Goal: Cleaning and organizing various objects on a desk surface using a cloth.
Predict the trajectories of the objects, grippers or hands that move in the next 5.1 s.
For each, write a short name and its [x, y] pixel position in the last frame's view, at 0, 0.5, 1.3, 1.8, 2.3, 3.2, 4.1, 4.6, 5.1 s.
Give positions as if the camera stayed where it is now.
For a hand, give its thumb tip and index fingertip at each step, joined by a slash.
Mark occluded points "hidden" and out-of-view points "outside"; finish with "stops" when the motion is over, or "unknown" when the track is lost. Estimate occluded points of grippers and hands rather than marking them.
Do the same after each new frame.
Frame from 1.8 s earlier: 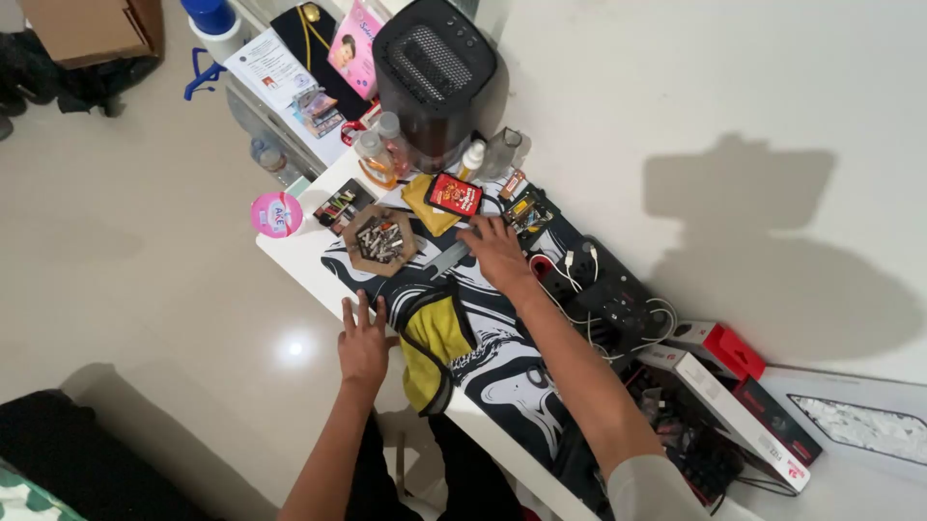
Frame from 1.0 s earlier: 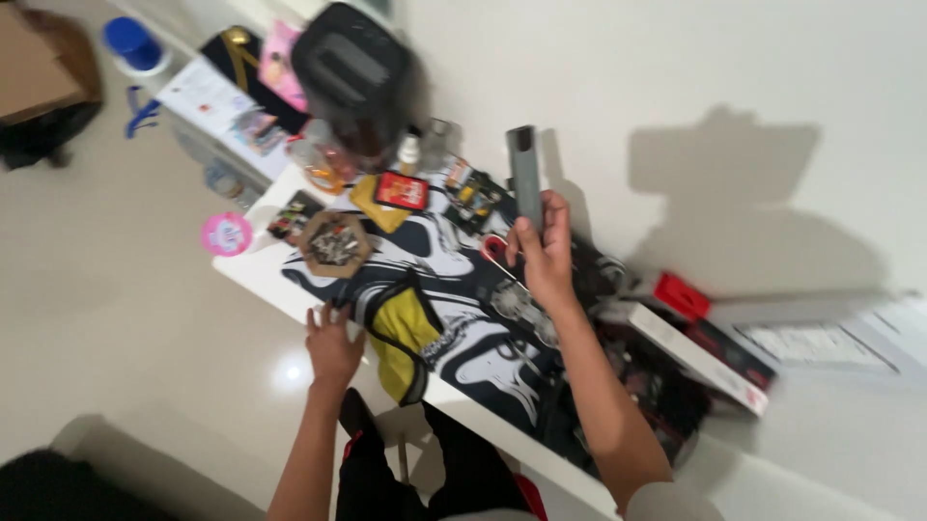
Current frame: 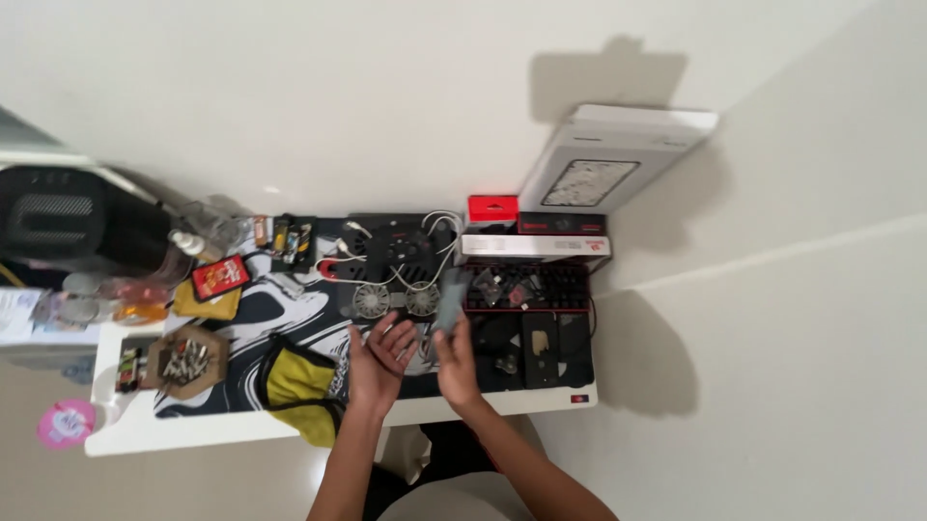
gray USB hub with cable: [450, 301] [441, 324] [486, 308] [505, 285] [541, 248] [552, 236] [544, 222] [555, 219] [555, 219]
left hand: [347, 326]/[393, 313] [417, 318]/[446, 322] [414, 329]/[426, 324] [395, 340]/[412, 336] [388, 345]/[406, 343] [384, 349]/[400, 348] [377, 356]/[393, 355] [323, 370]/[332, 364] [320, 378]/[313, 366]
right hand: [446, 329]/[453, 309] [432, 361]/[442, 317] [506, 334]/[498, 301] [529, 297]/[514, 271] [563, 258]/[552, 234] [564, 250]/[559, 226] [576, 232]/[563, 223] [527, 272]/[517, 260] [323, 427]/[298, 385]

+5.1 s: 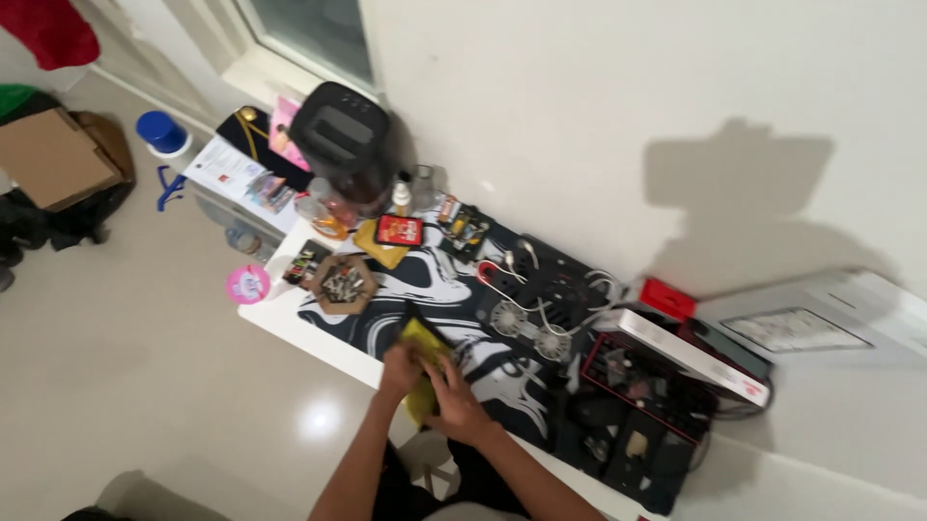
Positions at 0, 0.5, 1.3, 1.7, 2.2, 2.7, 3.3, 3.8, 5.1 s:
yellow cloth with black trim: [424, 357] [429, 259] [409, 365] [400, 264] [359, 332] [425, 293] [398, 388] [358, 338] [412, 367]
left hand: [417, 356]/[415, 342] [382, 351]/[380, 332] [374, 354]/[373, 322] [334, 364]/[335, 337] [334, 371]/[342, 334] [334, 375]/[348, 335] [302, 366]/[311, 332] [303, 373]/[306, 338] [348, 398]/[359, 355]
right hand: [419, 408]/[418, 359] [432, 299]/[433, 276] [418, 369]/[416, 351] [404, 295]/[400, 262] [376, 358]/[361, 327] [434, 321]/[431, 283] [421, 384]/[417, 362] [361, 366]/[371, 321] [410, 413]/[403, 361]

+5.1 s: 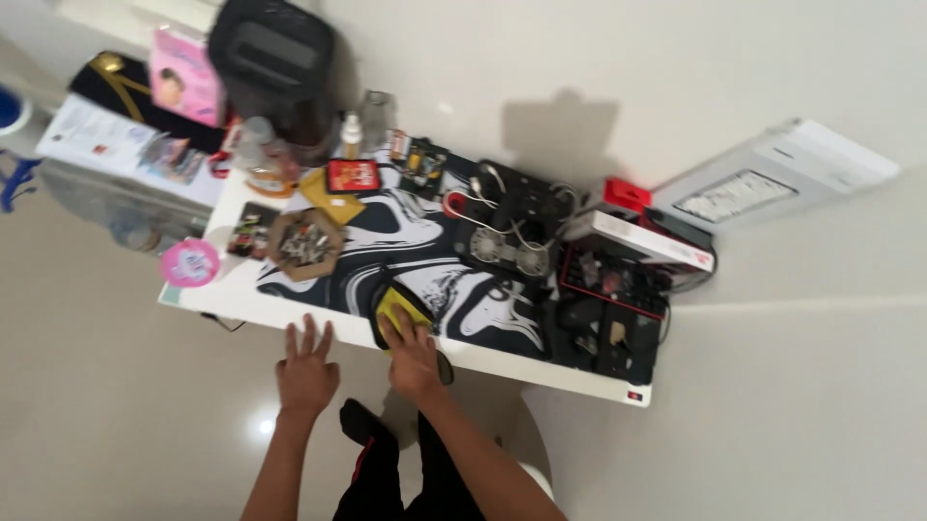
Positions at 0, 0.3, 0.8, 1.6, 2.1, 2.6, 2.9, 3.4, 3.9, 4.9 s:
yellow cloth with black trim: [401, 314] [501, 348] [518, 372] [646, 403] [580, 389] [487, 370] [478, 360] [467, 364] stops
left hand: [330, 367]/[331, 321] [336, 364]/[334, 322] [336, 353]/[329, 314] [318, 358]/[306, 327] [332, 354]/[320, 321] [377, 292]/[367, 278] [418, 207]/[414, 187] [436, 178]/[406, 152] [437, 182]/[411, 157] [438, 193]/[411, 157]
right hand: [402, 362]/[383, 314] [484, 395]/[490, 351] [515, 402]/[515, 377] [641, 432]/[641, 407] [548, 395]/[572, 375] [501, 361]/[495, 342] [482, 363]/[479, 344] [481, 385]/[470, 362] stops

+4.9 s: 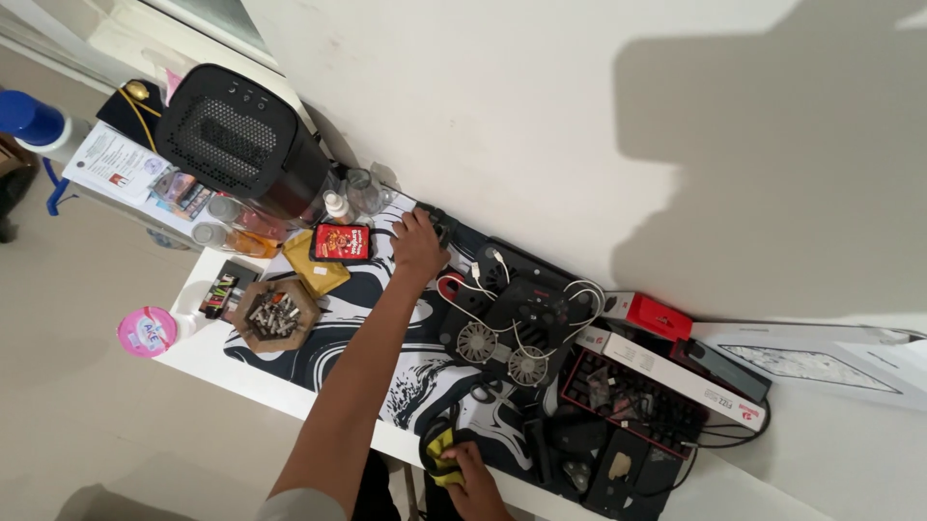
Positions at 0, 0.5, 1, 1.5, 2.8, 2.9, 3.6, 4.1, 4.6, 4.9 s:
yellow cloth with black trim: [442, 452] [445, 451] [445, 409] [394, 399] [390, 438] [366, 438] [395, 487] [386, 470] stops
bunch of patterned lighters: [429, 227] [432, 222] [394, 295] hidden [358, 411] [357, 411] [348, 417] [366, 473] [388, 414] [391, 442]
left hand: [444, 255]/[419, 213] [437, 242]/[423, 217] [406, 298]/[408, 292] [401, 370]/[403, 341] [383, 437]/[377, 384] [386, 431]/[385, 391] [354, 410]/[367, 400] [395, 442]/[404, 419] [409, 456]/[396, 381] [393, 459]/[400, 395]
right hand: [451, 482]/[445, 455] [456, 481]/[448, 456] [460, 440]/[450, 409] [400, 432]/[382, 394] [414, 446]/[388, 430] [389, 457]/[365, 437] [374, 491]/[391, 395] outside/[313, 467] [391, 424]/[389, 383] [401, 428]/[390, 416]

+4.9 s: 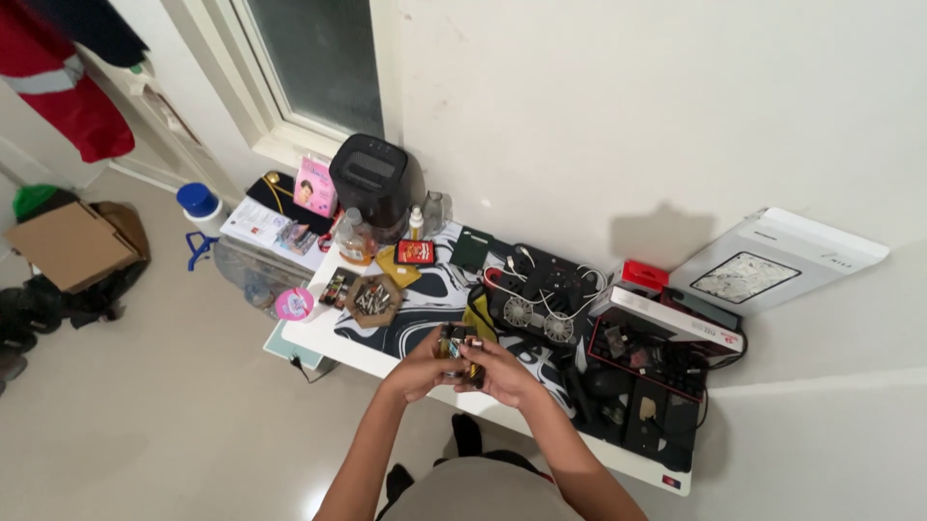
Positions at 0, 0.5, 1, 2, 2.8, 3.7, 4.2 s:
bunch of patterned lighters: [461, 356] [449, 373] [445, 362] [453, 360] [446, 352] [435, 352] [439, 348]
left hand: [463, 365]/[464, 328] [451, 377]/[446, 347] [439, 359]/[437, 344] [447, 352]/[451, 347] [422, 347]/[443, 341] [427, 338]/[441, 333] [439, 341]/[446, 336]
right hand: [467, 347]/[457, 346] [458, 365]/[452, 362] [464, 347]/[452, 352] [464, 345]/[462, 338] [458, 340]/[459, 328] [446, 335]/[447, 326] [452, 344]/[455, 316]

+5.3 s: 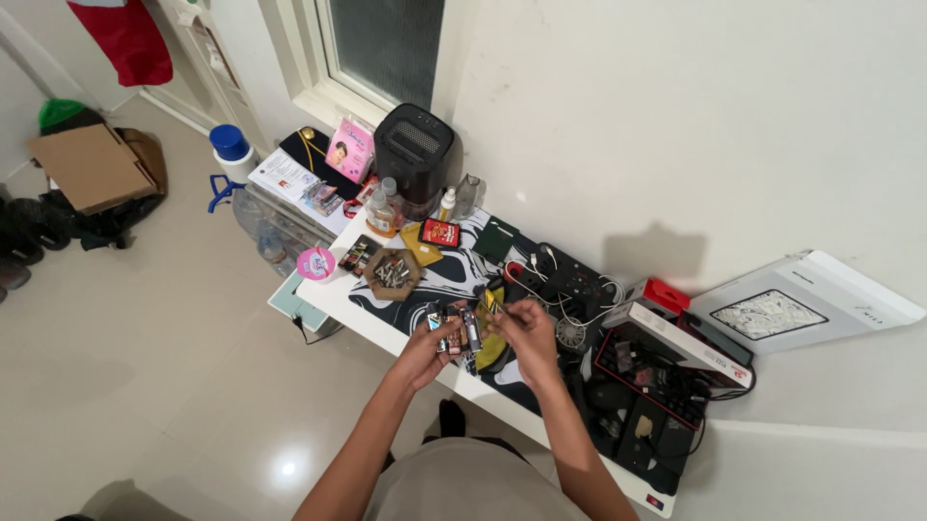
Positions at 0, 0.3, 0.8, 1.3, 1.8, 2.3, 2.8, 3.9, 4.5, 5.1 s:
bunch of patterned lighters: [452, 329] [453, 323] [450, 322] [450, 324] [446, 323] [445, 325] [443, 323] [448, 327] [445, 329] [432, 343]
left hand: [457, 321]/[466, 311] [458, 319]/[462, 300] [464, 324]/[461, 301] [463, 323]/[459, 301] [460, 321]/[456, 300] [455, 320]/[449, 297] [447, 317]/[443, 300] [461, 323]/[457, 299] [454, 325]/[453, 311] [436, 335]/[439, 323]
right hand: [502, 314]/[508, 309] [481, 334]/[491, 332] [471, 340]/[479, 332] [473, 339]/[482, 330] [466, 346]/[469, 328] [458, 358]/[459, 340] [497, 343]/[493, 335] [477, 341]/[477, 334] [466, 344]/[474, 320] [462, 329]/[463, 314]

